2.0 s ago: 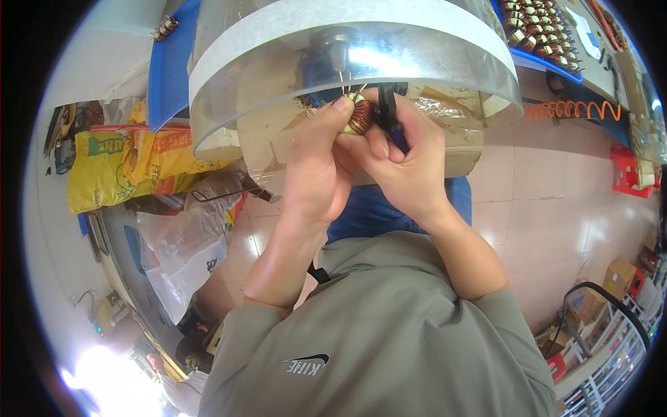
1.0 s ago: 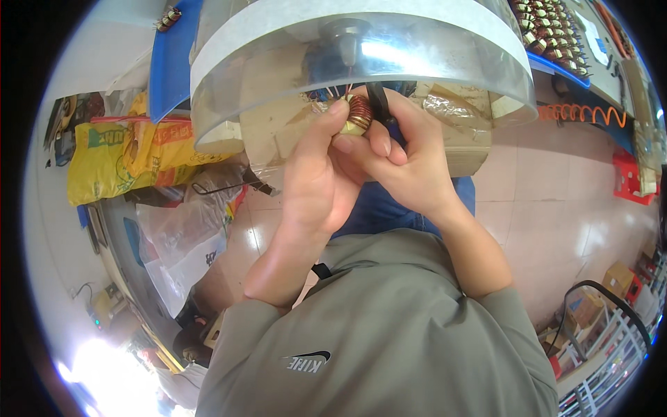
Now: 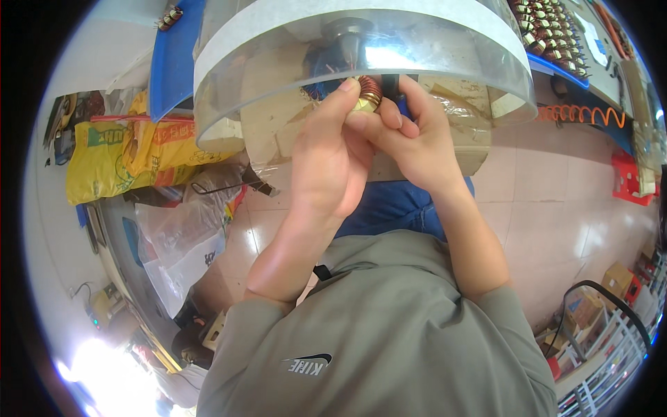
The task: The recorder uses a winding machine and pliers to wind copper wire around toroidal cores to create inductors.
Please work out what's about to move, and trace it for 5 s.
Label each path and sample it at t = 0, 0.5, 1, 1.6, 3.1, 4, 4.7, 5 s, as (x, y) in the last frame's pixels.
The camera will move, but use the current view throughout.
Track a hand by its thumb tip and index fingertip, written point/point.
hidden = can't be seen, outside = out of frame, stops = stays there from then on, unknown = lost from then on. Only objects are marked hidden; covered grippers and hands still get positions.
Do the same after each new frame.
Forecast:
copper-wound toroidal inductor: (364, 95) (361, 87) (361, 91) (357, 102) (380, 237) (371, 299) (405, 233) (400, 235)
blue-handled pliers: (391, 88) (392, 86) (389, 89) (387, 99) (438, 232) (451, 247) (470, 214) (463, 217)
left hand: (345, 82)/(384, 89) (339, 75)/(377, 82) (345, 77)/(379, 82) (341, 88)/(377, 91) (374, 234)/(407, 221) (346, 270)/(375, 312) (414, 251)/(405, 186) (408, 245)/(403, 207)
right hand: (350, 120)/(358, 88) (346, 112)/(361, 95) (346, 118)/(360, 96) (348, 129)/(352, 91) (393, 248)/(410, 201) (420, 309)/(389, 211) (414, 242)/(431, 198) (405, 247)/(429, 195)

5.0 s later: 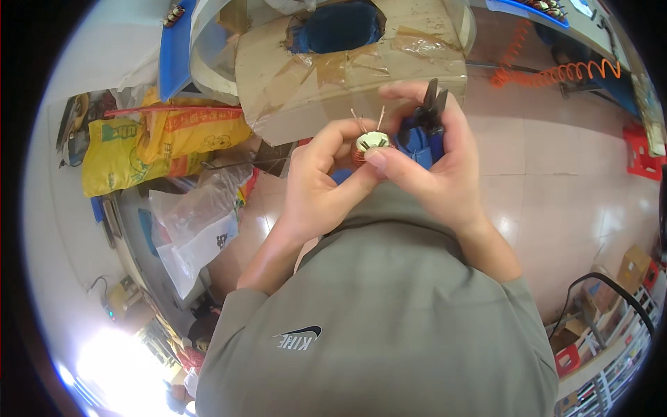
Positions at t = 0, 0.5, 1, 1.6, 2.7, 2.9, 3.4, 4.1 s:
copper-wound toroidal inductor: (371, 148) (366, 150) (363, 158) (349, 149) (347, 144) (349, 146) (360, 162) (363, 167)
blue-handled pliers: (429, 118) (434, 110) (426, 117) (407, 136) (403, 143) (415, 142) (403, 157) (414, 156)
left hand: (384, 162)/(376, 127) (379, 165)/(377, 134) (378, 167)/(377, 154) (367, 162)/(366, 121) (375, 155)/(358, 126) (378, 158)/(360, 125) (384, 180)/(370, 136) (389, 189)/(374, 143)
right hand: (373, 152)/(391, 100) (378, 155)/(397, 89) (378, 147)/(381, 98) (400, 144)/(393, 137) (389, 150)/(405, 141) (400, 149)/(415, 136) (394, 169)/(403, 153) (400, 168)/(404, 151)

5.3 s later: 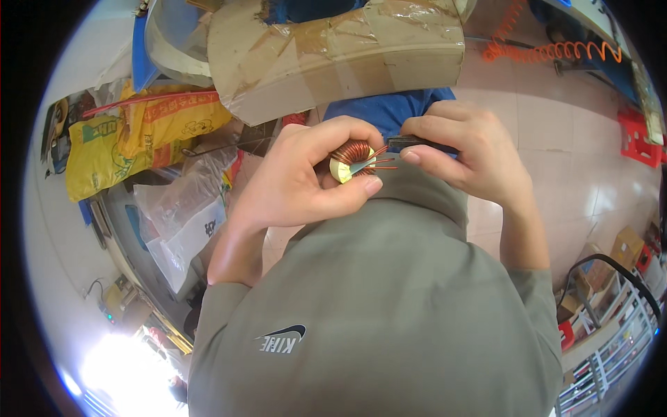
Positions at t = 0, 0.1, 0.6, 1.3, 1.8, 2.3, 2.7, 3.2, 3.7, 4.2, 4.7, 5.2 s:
copper-wound toroidal inductor: (352, 161) (354, 161) (352, 141) (343, 133) (353, 140) (353, 144) (340, 113) (338, 85) (328, 48) (310, 16) (308, 7) outside
blue-handled pliers: (413, 144) (412, 144) (406, 132) (430, 110) (401, 136) (403, 139) (423, 102) (387, 83) (373, 48) (352, 8) (349, 4) outside
left hand: (365, 184)/(367, 149) (365, 186)/(367, 151) (380, 159)/(370, 130) (373, 153)/(364, 112) (380, 160)/(367, 119) (377, 164)/(367, 128) (355, 122)/(356, 87) (326, 75)/(363, 69) (318, 36)/(350, 32) (292, 3)/(332, 3) (294, 6)/(328, 3) outside
right hand: (407, 158)/(415, 138) (408, 159)/(415, 137) (419, 140)/(448, 134) (413, 123)/(421, 104) (399, 148)/(408, 129) (398, 148)/(403, 130) (399, 117)/(406, 95) (347, 118)/(357, 58) (332, 72)/(337, 27) (310, 42)/(320, 5) (304, 36)/(318, 4) (302, 20)/outside

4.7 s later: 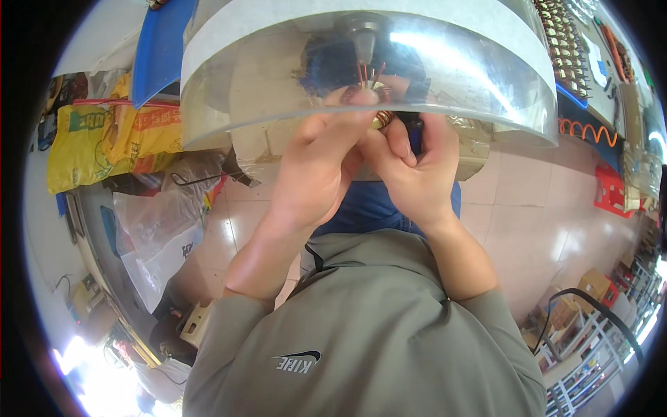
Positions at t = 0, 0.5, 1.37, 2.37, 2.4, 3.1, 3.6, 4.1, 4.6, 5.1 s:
copper-wound toroidal inductor: (369, 105) (364, 87) (362, 94) (364, 123) (364, 122) (360, 110) (366, 95) (362, 85) (366, 92) (372, 111)
blue-handled pliers: (411, 114) (409, 96) (405, 101) (403, 123) (403, 121) (399, 111) (406, 99) (408, 93) (410, 95) (415, 115)
left hand: (360, 106)/(393, 110) (367, 79)/(395, 77) (363, 92)/(388, 85) (352, 116)/(390, 118) (350, 114)/(390, 116) (336, 91)/(388, 99) (349, 79)/(390, 87) (362, 76)/(391, 84) (366, 87)/(396, 89) (376, 108)/(402, 106)
right hand: (355, 138)/(376, 99) (356, 114)/(371, 83) (354, 123)/(372, 97) (364, 155)/(370, 105) (361, 154)/(369, 104) (350, 140)/(373, 89) (353, 123)/(372, 100) (356, 114)/(370, 98) (361, 121)/(366, 93) (367, 136)/(379, 96)

